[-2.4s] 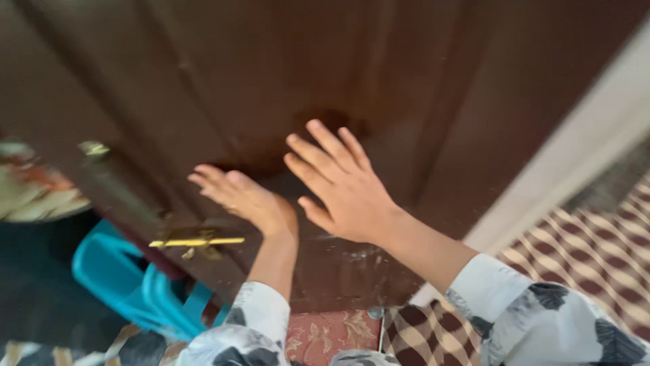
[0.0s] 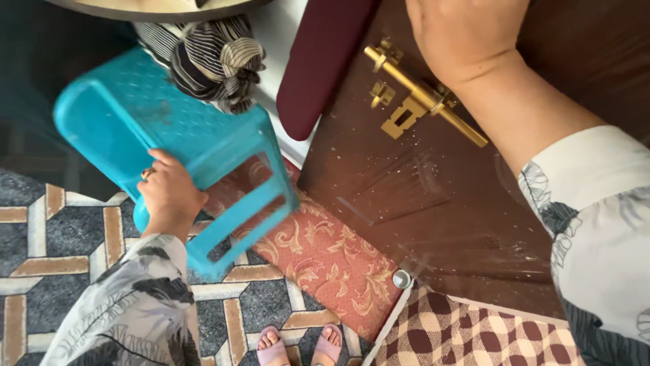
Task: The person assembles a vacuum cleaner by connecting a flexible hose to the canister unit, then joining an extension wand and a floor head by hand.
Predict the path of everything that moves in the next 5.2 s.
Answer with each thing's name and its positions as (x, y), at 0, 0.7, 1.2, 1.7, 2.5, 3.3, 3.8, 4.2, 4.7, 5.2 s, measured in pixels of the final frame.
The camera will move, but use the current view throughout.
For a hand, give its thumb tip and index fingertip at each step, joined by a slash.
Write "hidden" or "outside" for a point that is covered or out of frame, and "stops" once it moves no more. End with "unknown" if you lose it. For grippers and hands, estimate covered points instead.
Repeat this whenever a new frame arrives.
brown wooden door: hidden hidden (617, 172) outside hidden outside outside hidden hidden hidden
turquoise plastic step stool: (183, 158) (212, 159) (223, 174) (275, 206) (275, 206) (275, 206) (275, 206) (275, 206) hidden hidden
long maroon cloth: (320, 61) (320, 61) (320, 61) (320, 61) outside (330, 84) outside hidden hidden hidden
left hand: (208, 198)/(146, 149) (260, 217)/(204, 181) (270, 196)/(226, 171) outside outside outside outside unknown

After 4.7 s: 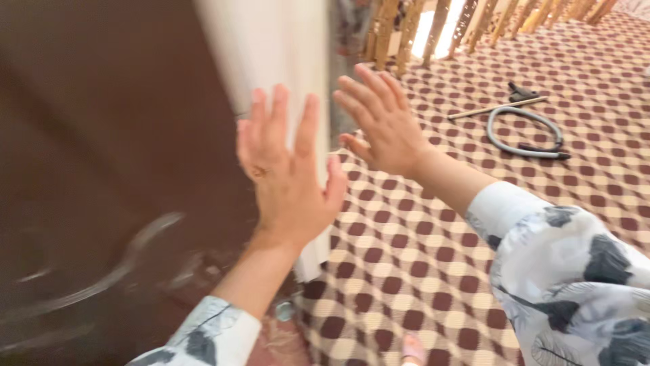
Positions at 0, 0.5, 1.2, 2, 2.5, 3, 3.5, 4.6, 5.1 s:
grey flexible vacuum hose: (523, 130) (523, 130) (523, 130) (523, 130) (523, 130) (523, 130) (522, 133) (558, 63) (528, 43)
left hand: (330, 160)/(306, 103) (538, 84)/(544, 48) (608, 8)/outside (609, 7)/(598, 2) (565, 43)/(556, 40) (531, 98)/(526, 97) (513, 117)/(507, 117) (561, 50)/(546, 61) (531, 47)/(518, 51)
right hand: (342, 136)/(339, 89) (549, 121)/(569, 84) outside outside (602, 83)/(605, 87) (548, 145)/(548, 140) (532, 160)/(526, 154) (583, 40)/(577, 39) (576, 1)/(578, 3)

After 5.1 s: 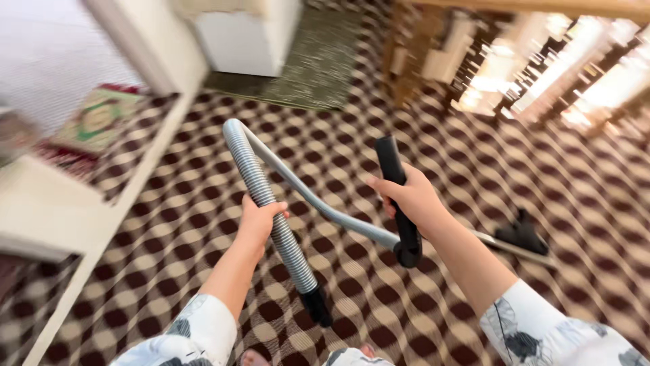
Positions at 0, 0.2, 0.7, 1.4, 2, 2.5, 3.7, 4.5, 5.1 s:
grey flexible vacuum hose: (300, 193) (207, 224) outside outside outside outside outside outside outside
left hand: (283, 204)/(267, 195) (184, 229)/(166, 224) outside outside outside outside outside outside outside
right hand: (371, 181)/(386, 186) (271, 185)/(291, 183) outside outside outside outside outside unknown

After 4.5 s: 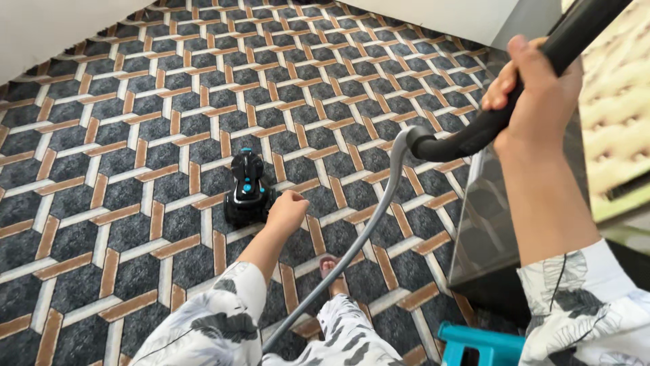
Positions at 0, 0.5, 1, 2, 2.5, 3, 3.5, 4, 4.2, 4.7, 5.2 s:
grey flexible vacuum hose: (366, 234) (357, 122) (378, 26) (301, 150) (308, 172) (312, 182) (312, 182) hidden hidden hidden hidden
left hand: (305, 202)/(300, 201) (297, 114)/(293, 116) (289, 92)/(285, 94) (286, 141)/(282, 146) (281, 143)/(280, 148) (282, 146)/(281, 150) (223, 158)/(200, 158) outside outside unknown
right hand: (517, 44)/(529, 57) outside outside (350, 148)/(349, 139) (347, 137)/(348, 132) (355, 136)/(357, 138) (284, 127)/(280, 122) outside outside unknown

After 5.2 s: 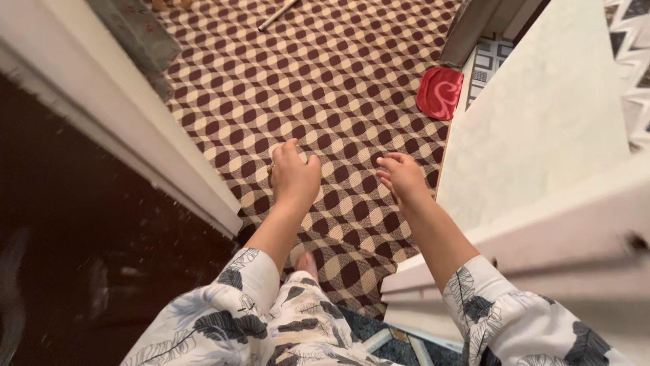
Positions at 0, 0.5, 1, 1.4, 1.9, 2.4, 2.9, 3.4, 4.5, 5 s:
metal extension wand: (278, 14) (278, 14) (278, 14) (278, 14) (278, 14) (278, 14) (278, 14) (278, 14) (278, 14) (294, 27)
left hand: (312, 158)/(292, 142) (326, 40)/(312, 33) outside outside outside outside outside outside outside (297, 8)/(296, 8)
right hand: (379, 160)/(385, 157) (394, 49)/(399, 52) outside/(411, 5) outside outside outside outside outside outside outside

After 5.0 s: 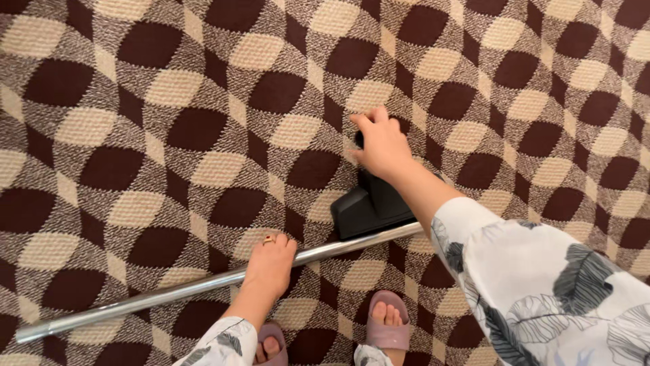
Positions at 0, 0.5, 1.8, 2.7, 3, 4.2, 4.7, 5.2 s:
metal extension wand: (244, 277) (257, 288) hidden hidden hidden hidden hidden hidden
black vacuum floor head: (371, 198) (386, 195) hidden hidden hidden hidden hidden hidden
left hand: (281, 263)/(288, 250) (225, 301)/(222, 283) unknown
right hand: (354, 160)/(356, 125) (411, 179)/(412, 154) unknown

